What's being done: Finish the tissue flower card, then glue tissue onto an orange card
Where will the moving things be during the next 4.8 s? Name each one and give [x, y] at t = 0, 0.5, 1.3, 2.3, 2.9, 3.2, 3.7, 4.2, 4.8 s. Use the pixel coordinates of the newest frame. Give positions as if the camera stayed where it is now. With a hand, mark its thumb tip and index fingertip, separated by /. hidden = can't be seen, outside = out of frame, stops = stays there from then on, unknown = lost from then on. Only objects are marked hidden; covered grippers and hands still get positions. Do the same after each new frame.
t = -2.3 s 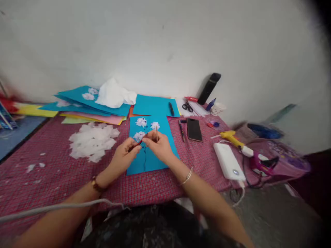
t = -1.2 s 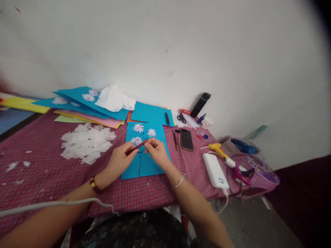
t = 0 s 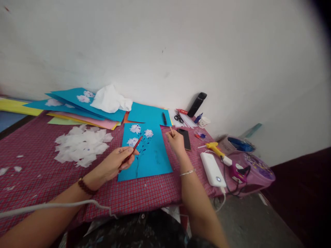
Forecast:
blue card with tissue flowers: [144, 151] [144, 151] [144, 151] [144, 151] [142, 149] [143, 147] [147, 148] [142, 154] [145, 173]
thin red pencil: [134, 149] [134, 149] hidden [121, 132] stops
slim tan craft tool: [172, 132] [167, 133] [168, 132] [173, 135] [171, 136] [171, 136] [177, 136] [174, 137] [157, 140]
left hand: [135, 148]/[138, 156] [135, 150]/[131, 157] [128, 118]/[127, 118] [132, 139]/[131, 138] [122, 139]/[119, 135] [123, 139]/[122, 139] [132, 146]/[128, 148] [126, 138]/[129, 136] [134, 151]/[137, 147]
right hand: [165, 133]/[168, 138] [164, 135]/[166, 140] [167, 131]/[164, 137] [167, 131]/[165, 134] [166, 131]/[163, 135] [167, 131]/[165, 134] [176, 130]/[173, 130] [164, 133]/[166, 137] [151, 138]/[149, 138]

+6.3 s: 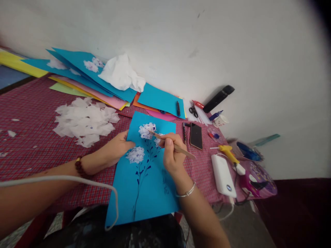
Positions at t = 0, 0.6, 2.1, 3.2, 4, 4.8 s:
slim tan craft tool: [172, 145] [168, 142] [167, 143] [170, 140] [172, 137] [170, 136]
left hand: [140, 146]/[146, 136] [142, 143]/[146, 129] [142, 136]/[145, 130] stops
right hand: [166, 139]/[159, 140] [161, 137]/[155, 138] [159, 138]/[151, 137] [165, 136]/[159, 137] [168, 134]/[162, 135] [165, 134]/[159, 133]

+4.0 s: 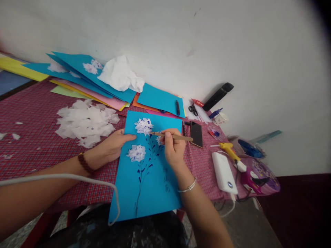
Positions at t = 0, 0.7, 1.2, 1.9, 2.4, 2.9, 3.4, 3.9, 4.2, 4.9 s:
slim tan craft tool: [171, 136] [169, 135] [168, 138] [169, 138] [165, 138] [166, 137] [168, 139] [159, 141] [160, 141] [163, 137]
right hand: [167, 133]/[161, 134] [165, 133]/[159, 133] [163, 135]/[157, 136] [163, 135]/[157, 135] [158, 135]/[152, 134] [160, 135]/[155, 135] [162, 136]/[156, 136] [151, 138]/[144, 136] [153, 137]/[146, 136] [159, 135]/[153, 130]

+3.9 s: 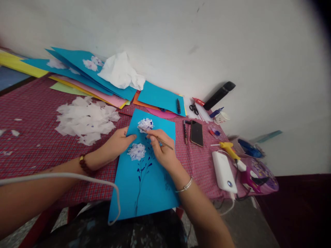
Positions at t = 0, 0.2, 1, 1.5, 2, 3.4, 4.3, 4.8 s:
slim tan craft tool: [159, 140] [161, 139] [164, 135] [169, 134] [172, 132] [172, 133] [168, 134] [171, 134]
right hand: [152, 137]/[145, 134] [154, 136]/[147, 134] [160, 134]/[153, 128] [163, 132]/[157, 128] [168, 130]/[163, 128] [167, 132]/[161, 130] [162, 132]/[157, 131] [166, 132]/[161, 132]

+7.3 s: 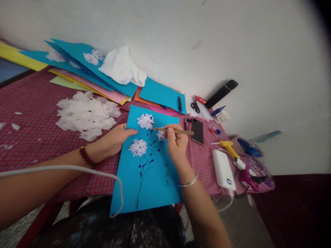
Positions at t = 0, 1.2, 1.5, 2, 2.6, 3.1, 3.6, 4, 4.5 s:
slim tan craft tool: [173, 131] [172, 131] [170, 130] [167, 131] [167, 131] [168, 132] [166, 132] [169, 134] [156, 140]
right hand: [170, 128]/[164, 129] [168, 127]/[162, 128] [167, 128]/[161, 128] [163, 129]/[156, 129] [163, 129]/[156, 128] [163, 130]/[157, 130] [161, 130]/[155, 129] [165, 131]/[158, 133] [152, 139]/[145, 140]

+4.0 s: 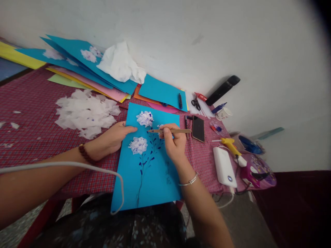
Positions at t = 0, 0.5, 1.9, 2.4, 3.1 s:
slim tan craft tool: [169, 131] [155, 137] [162, 134] [166, 133] [161, 134]
right hand: [164, 128]/[158, 130] [151, 137]/[144, 138] [158, 130]/[152, 135] [160, 129]/[154, 135] [156, 130]/[151, 138]

